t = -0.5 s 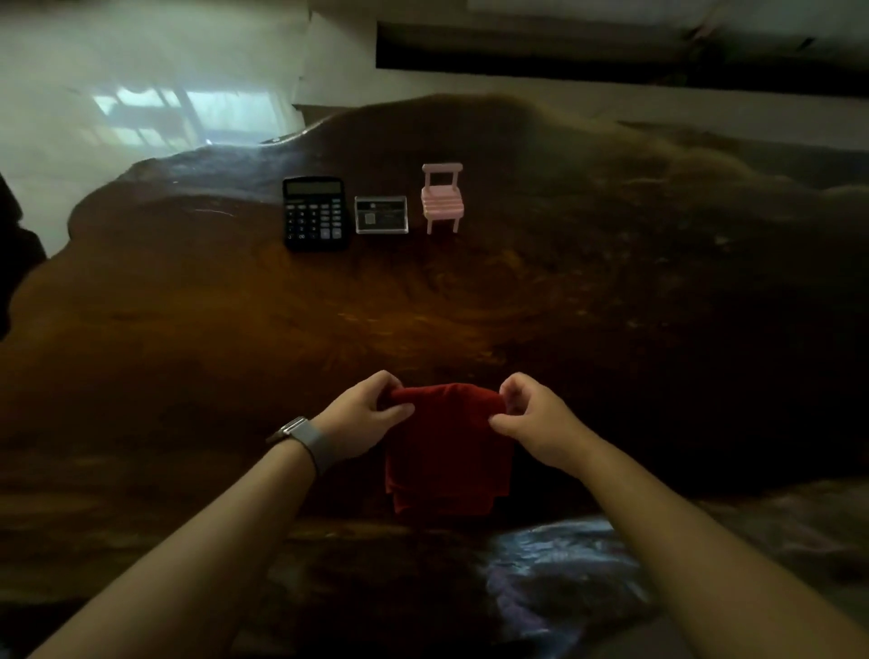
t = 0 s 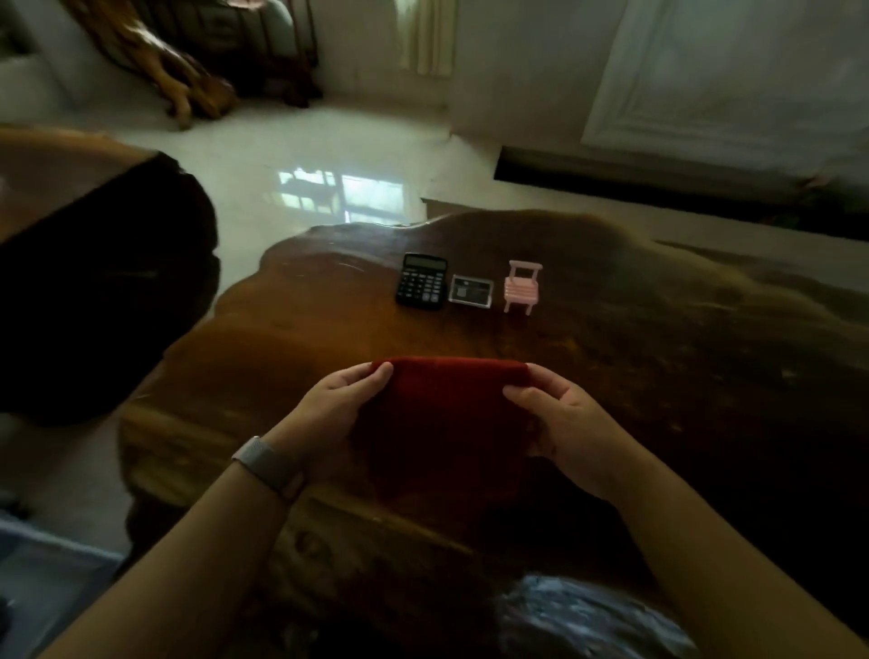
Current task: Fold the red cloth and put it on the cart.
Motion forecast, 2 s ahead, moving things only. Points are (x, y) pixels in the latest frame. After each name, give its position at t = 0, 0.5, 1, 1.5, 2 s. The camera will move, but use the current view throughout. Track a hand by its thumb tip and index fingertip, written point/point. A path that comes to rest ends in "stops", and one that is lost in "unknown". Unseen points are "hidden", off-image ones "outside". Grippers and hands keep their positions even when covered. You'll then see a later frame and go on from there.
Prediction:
red cloth: (445, 428) (50, 513) outside outside outside
left hand: (387, 369)/(406, 377) outside/(7, 494) outside outside outside
right hand: (506, 388)/(494, 367) (110, 420)/(99, 407) outside outside outside

